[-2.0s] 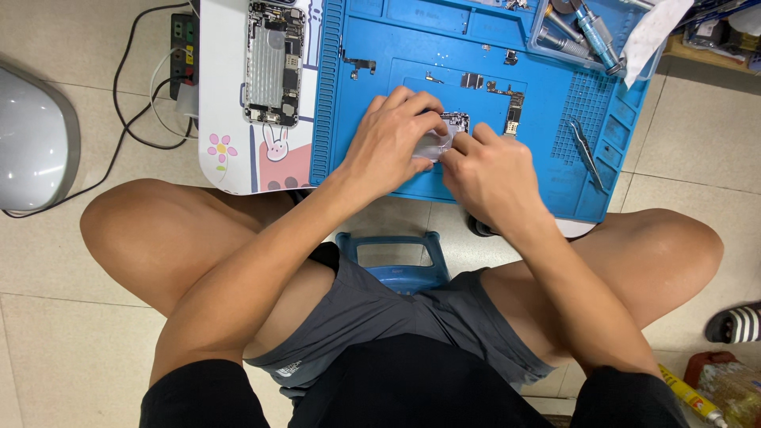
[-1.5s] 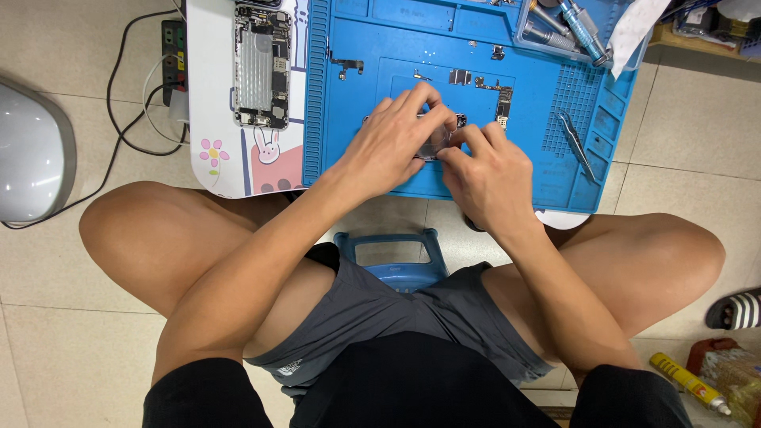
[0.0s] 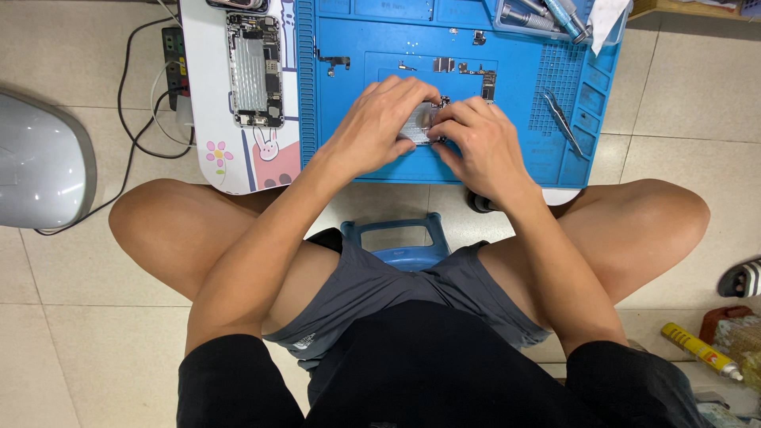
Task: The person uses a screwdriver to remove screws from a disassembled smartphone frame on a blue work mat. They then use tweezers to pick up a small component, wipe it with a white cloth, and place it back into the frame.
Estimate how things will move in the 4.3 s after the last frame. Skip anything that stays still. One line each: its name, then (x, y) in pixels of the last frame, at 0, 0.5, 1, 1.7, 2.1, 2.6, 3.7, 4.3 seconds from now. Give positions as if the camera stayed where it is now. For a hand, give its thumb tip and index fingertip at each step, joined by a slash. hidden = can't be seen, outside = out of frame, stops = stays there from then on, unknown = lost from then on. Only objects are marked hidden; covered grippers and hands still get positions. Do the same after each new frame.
small black flex cable: (334, 61) (334, 61) (334, 61) (334, 61) (334, 61) hidden (437, 123) (435, 130)
left hand: (414, 148)/(433, 105) (415, 148)/(431, 107) (413, 146)/(436, 109) (409, 147)/(425, 104) (414, 148)/(423, 108) (342, 63)/(347, 63) (439, 117)/(439, 104) (416, 146)/(418, 142)
right hand: (434, 141)/(434, 134) (432, 134)/(430, 138) (474, 111)/(460, 106) (458, 106)/(458, 105) (454, 108)/(454, 103) (469, 120)/(476, 115) (456, 136)/(450, 126) (449, 135)/(443, 133)

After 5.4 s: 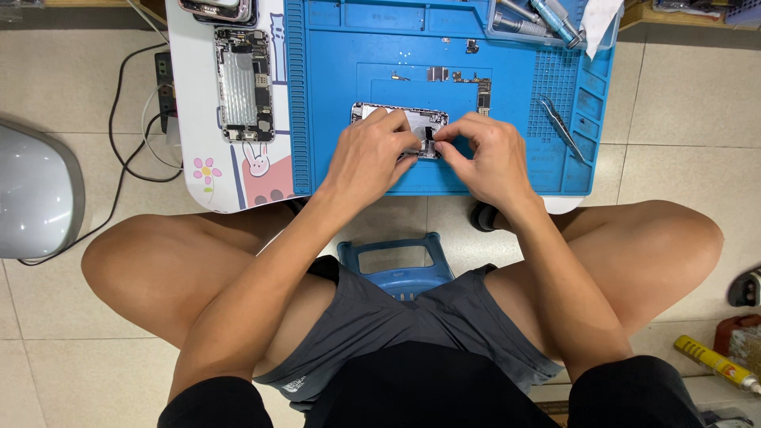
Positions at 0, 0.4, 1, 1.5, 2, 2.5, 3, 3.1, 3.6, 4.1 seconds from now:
left hand: (409, 158)/(413, 152) (408, 156)/(412, 157) (411, 156)/(409, 160) (410, 157)/(408, 160) (410, 157)/(407, 160) (410, 158)/(408, 161) (408, 156)/(409, 158) (410, 157)/(410, 155) (412, 147)/(427, 144) (413, 156)/(427, 142)
right hand: (445, 142)/(438, 139) (447, 144)/(439, 139) (445, 143)/(440, 139) (447, 138)/(444, 134) (440, 148)/(441, 142) (446, 145)/(442, 144) (455, 163)/(445, 156) (454, 162)/(445, 153) (451, 159)/(443, 151) (444, 171)/(441, 154)

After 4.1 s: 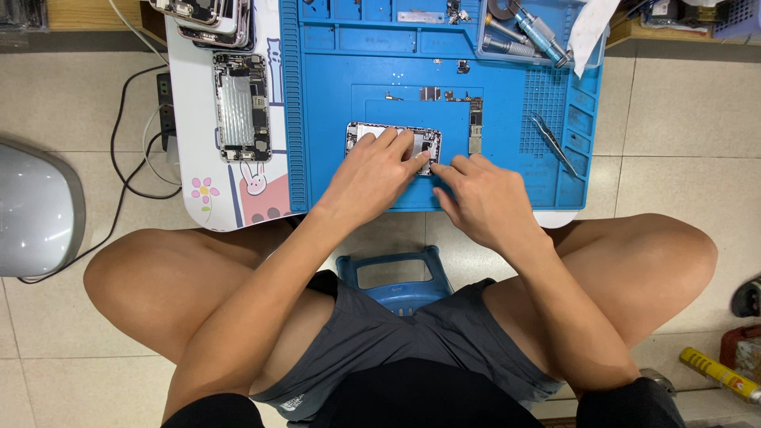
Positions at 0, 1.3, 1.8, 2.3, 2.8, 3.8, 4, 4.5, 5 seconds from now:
silver smartphone housing: (394, 149) (394, 149) (394, 149) (394, 149) (394, 149) (398, 149) (407, 151) (410, 148) (409, 141)
left hand: (409, 172)/(423, 159) (412, 173)/(422, 149) (406, 173)/(414, 152) (405, 172)/(402, 172) (407, 172)/(403, 173) (412, 166)/(411, 168) (405, 168)/(418, 152) (403, 158)/(403, 144) (403, 136)/(409, 136)
right hand: (440, 187)/(437, 171) (433, 177)/(435, 165) (441, 175)/(426, 168) (439, 176)/(425, 175) (440, 180)/(428, 179) (433, 141)/(439, 131) (439, 150)/(440, 141) (441, 145)/(443, 140) (440, 147)/(443, 112)

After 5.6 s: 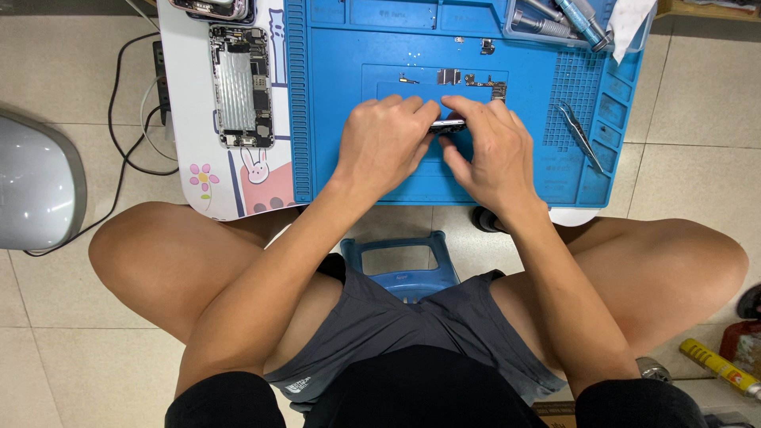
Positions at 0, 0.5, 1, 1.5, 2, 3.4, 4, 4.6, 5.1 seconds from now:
left hand: (423, 132)/(432, 116) (418, 127)/(427, 120) (417, 124)/(427, 124) (417, 126)/(423, 123) (420, 126)/(414, 125) stops
right hand: (448, 140)/(444, 100) (450, 134)/(440, 107) (450, 134)/(440, 109) (459, 124)/(453, 108) (453, 125)/(453, 106) (455, 126)/(456, 116) (453, 127)/(453, 122) (468, 134)/(454, 120) (465, 131)/(454, 120)

